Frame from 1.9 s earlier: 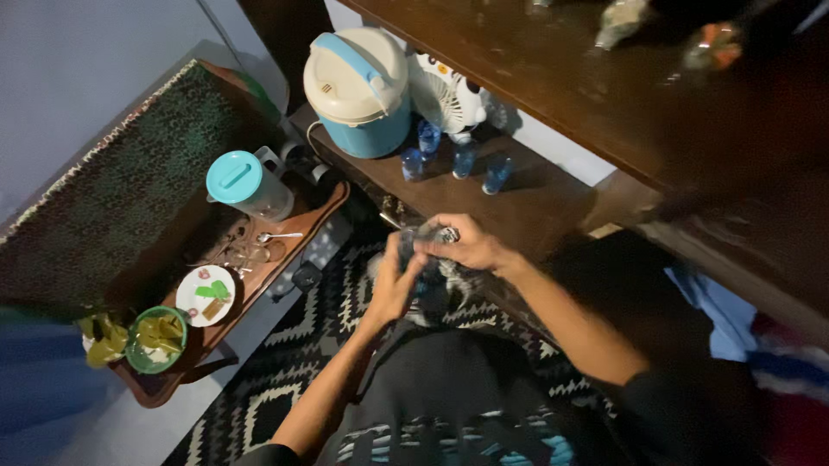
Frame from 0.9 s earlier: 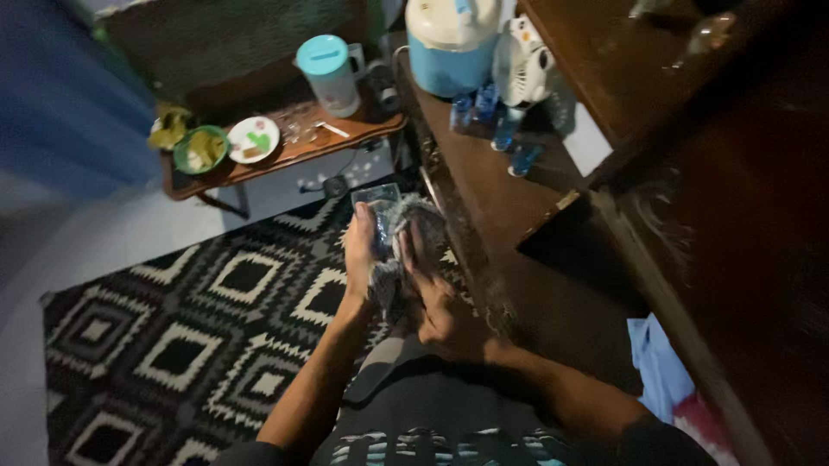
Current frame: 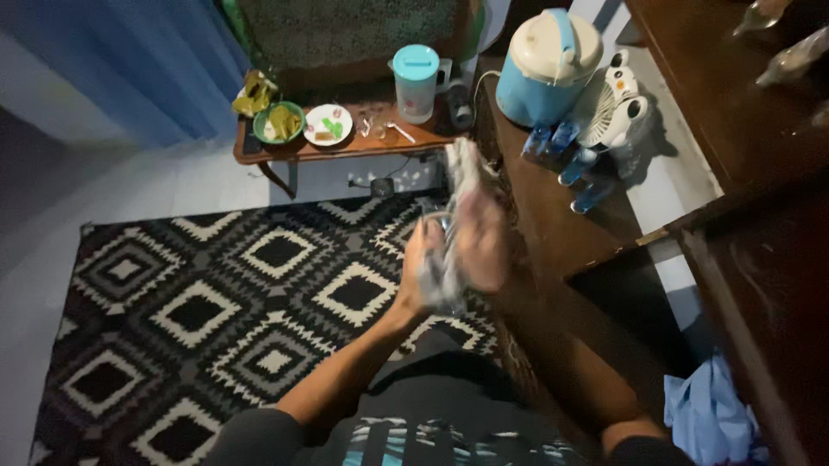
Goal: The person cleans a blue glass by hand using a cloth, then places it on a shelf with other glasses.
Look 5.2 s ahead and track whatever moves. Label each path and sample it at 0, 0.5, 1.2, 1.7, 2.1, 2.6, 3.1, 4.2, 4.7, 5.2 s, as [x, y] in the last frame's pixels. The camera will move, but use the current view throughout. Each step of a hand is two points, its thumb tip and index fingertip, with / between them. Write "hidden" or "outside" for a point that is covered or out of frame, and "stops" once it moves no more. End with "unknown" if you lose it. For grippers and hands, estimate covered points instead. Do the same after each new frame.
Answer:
blue stemmed glass: [438, 246] [421, 222] [435, 220] [446, 218] [451, 244] [439, 230] [443, 228] [446, 238] [467, 281] [461, 267]
checkered cloth: [453, 227] [448, 215] [465, 231] [483, 249] [477, 220] [470, 248] [480, 240] [517, 294] [513, 226] [513, 248]
left hand: [434, 226]/[455, 225] [406, 196]/[438, 198] [421, 206]/[459, 208] [429, 205]/[470, 209] [440, 236]/[469, 239] [424, 210]/[457, 216] [425, 206]/[461, 216] [433, 207]/[464, 205] [485, 271]/[491, 250] [473, 254]/[481, 242]
right hand: [470, 186]/[465, 155] [432, 271]/[441, 230] [445, 277]/[467, 234] [451, 290]/[477, 250] [501, 210]/[501, 201] [423, 297]/[442, 263] [453, 269]/[443, 275] [507, 301]/[504, 277] [509, 235]/[523, 212] [474, 286]/[502, 251]

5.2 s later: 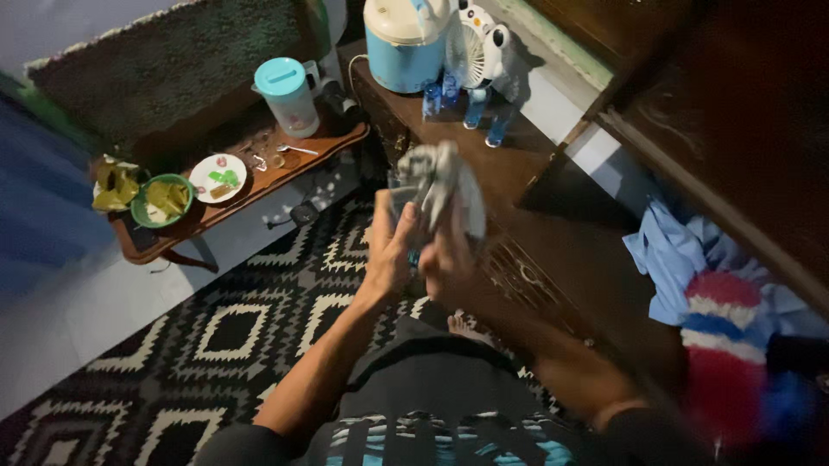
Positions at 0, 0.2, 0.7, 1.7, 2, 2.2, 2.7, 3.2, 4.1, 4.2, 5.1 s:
blue stemmed glass: [407, 227] [414, 227] [394, 204] [395, 230] [397, 220] [423, 247] [407, 211] [387, 204] [415, 237] [420, 239] [411, 224]
checkered cloth: [440, 188] [431, 176] [416, 231] [418, 223] [418, 239] [431, 198] [422, 240] [412, 249] [428, 185] [431, 172] [428, 192]
left hand: [410, 209]/[414, 200] [405, 207]/[422, 193] [370, 199]/[407, 187] [370, 201]/[396, 190] [393, 211]/[399, 201] [391, 214]/[413, 208] [378, 194]/[406, 182] [348, 179]/[386, 180] [408, 199]/[412, 192] [408, 207]/[418, 198] [382, 184]/[423, 183]
right hand: [425, 235]/[434, 196] [433, 181]/[445, 148] [412, 244]/[407, 189] [422, 182]/[424, 172] [414, 216]/[419, 210] [439, 145]/[432, 149] [440, 218]/[435, 204] [413, 238]/[422, 232] [430, 161]/[446, 137] [460, 113]/[454, 121] [438, 124]/[442, 130]

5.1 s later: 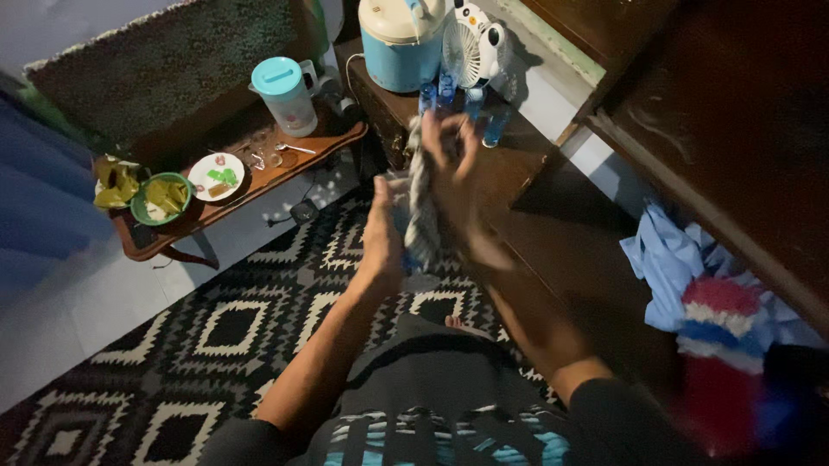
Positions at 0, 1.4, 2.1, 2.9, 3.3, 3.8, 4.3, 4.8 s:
blue stemmed glass: [405, 227] [388, 240] [392, 240] [371, 217] [400, 248] [404, 247] [367, 215] [409, 241]
checkered cloth: [422, 194] [405, 212] [410, 219] [393, 249] [416, 203] [421, 202] [468, 255] [417, 194]
left hand: [375, 186]/[418, 185] [347, 205]/[384, 195] [371, 202]/[380, 205] [337, 190]/[368, 187] [378, 208]/[390, 214] [393, 209]/[399, 209] [333, 182]/[378, 173] [378, 213]/[417, 208]
right hand: [433, 126]/[437, 131] [406, 165]/[405, 174] [413, 172]/[409, 177] [387, 231]/[392, 222] [416, 150]/[416, 136] [418, 158]/[427, 143] [478, 178]/[471, 186] [412, 127]/[414, 141]

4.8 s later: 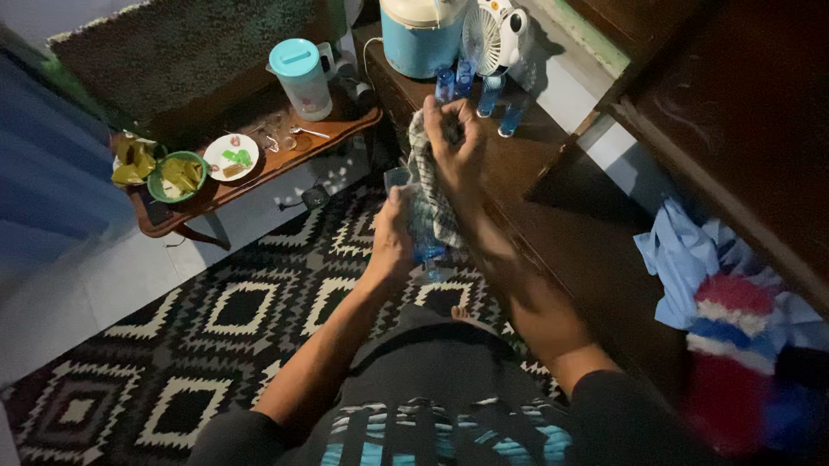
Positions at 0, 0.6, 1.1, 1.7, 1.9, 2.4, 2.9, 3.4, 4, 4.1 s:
blue stemmed glass: [420, 227] [416, 231] [392, 219] [384, 208] [418, 241] [403, 238] [378, 206] [368, 205] [357, 200] [355, 195]
checkered cloth: [430, 179] [421, 174] [403, 209] [392, 224] [423, 177] [408, 192] [394, 246] [398, 239] [473, 175] [483, 187]
left hand: [390, 197]/[429, 194] [393, 193]/[413, 194] [369, 191]/[399, 191] [372, 192]/[397, 183] [390, 203]/[417, 199] [381, 199]/[408, 195] [356, 187]/[384, 179] [334, 184]/[367, 173] [323, 183]/[345, 164] [316, 181]/[342, 161]
right hand: [429, 110]/[429, 125] [412, 111]/[421, 123] [399, 184]/[408, 173] [385, 208]/[393, 212] [427, 116]/[431, 142] [406, 157]/[415, 151] [384, 240]/[399, 239] [388, 214]/[404, 217] [500, 99]/[475, 111] [520, 106]/[486, 117]

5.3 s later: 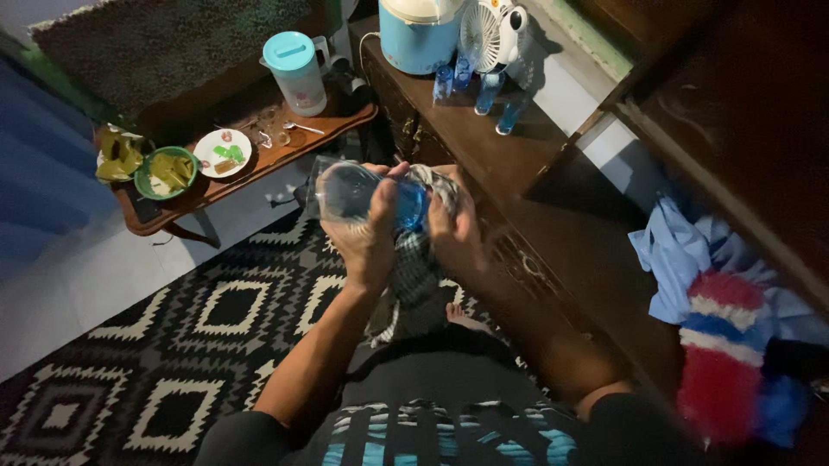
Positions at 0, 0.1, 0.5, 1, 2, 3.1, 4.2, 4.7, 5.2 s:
blue stemmed glass: [369, 197] [374, 193] [370, 200] [374, 179] [395, 140] [373, 175] [349, 183] [372, 186] [384, 175]
checkered cloth: [420, 246] [415, 246] [424, 240] [420, 203] [406, 235] [426, 194] [381, 264] [403, 264] [448, 174]
left hand: [387, 186]/[369, 173] [372, 173]/[365, 168] [401, 196]/[365, 167] [385, 164]/[366, 151] [377, 156]/[340, 125] [372, 151]/[347, 134] [334, 178]/[327, 132] [367, 193]/[361, 141] [363, 144]/[376, 139]
right hand: [434, 198]/[432, 178] [429, 206]/[441, 180] [430, 195]/[416, 190] [424, 188]/[423, 170] [440, 174]/[436, 157] [414, 196]/[413, 177] [401, 199]/[392, 198] [405, 203]/[385, 199] [415, 203]/[428, 175]

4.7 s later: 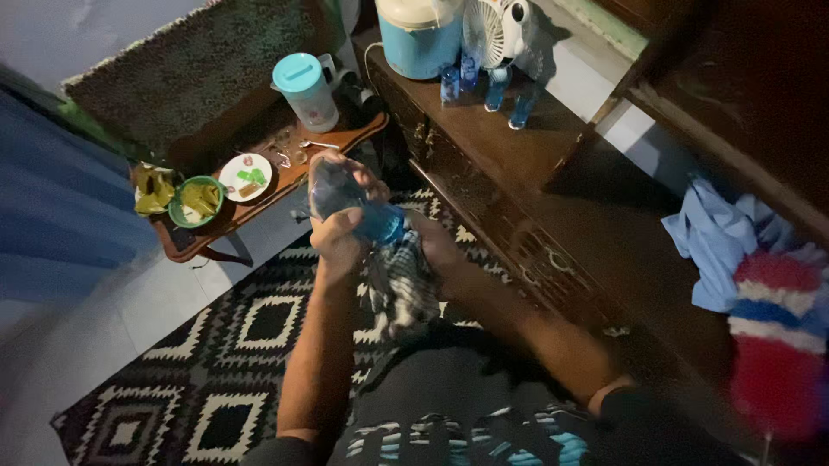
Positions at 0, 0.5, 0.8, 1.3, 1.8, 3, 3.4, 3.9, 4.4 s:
blue stemmed glass: [360, 207] [376, 192] [373, 206] [366, 203] [363, 204] [361, 206] [348, 208] [325, 204] [337, 213]
checkered cloth: [404, 278] [441, 184] [407, 273] [425, 203] [408, 238] [397, 297] [407, 225] [383, 240] [382, 289]
left hand: [356, 215]/[345, 164] [350, 166]/[365, 159] [363, 183]/[355, 164] [349, 191]/[347, 161] [335, 180]/[335, 158] [331, 189]/[345, 158] [325, 183]/[327, 160] [298, 174]/[302, 162] [311, 218]/[312, 164]
right hand: [400, 218]/[381, 215] [410, 216]/[421, 187] [417, 210]/[404, 212] [404, 235]/[427, 208] [409, 228]/[418, 211] [404, 217]/[396, 224] [386, 235]/[410, 203] [365, 243]/[385, 213] [386, 219]/[362, 235]

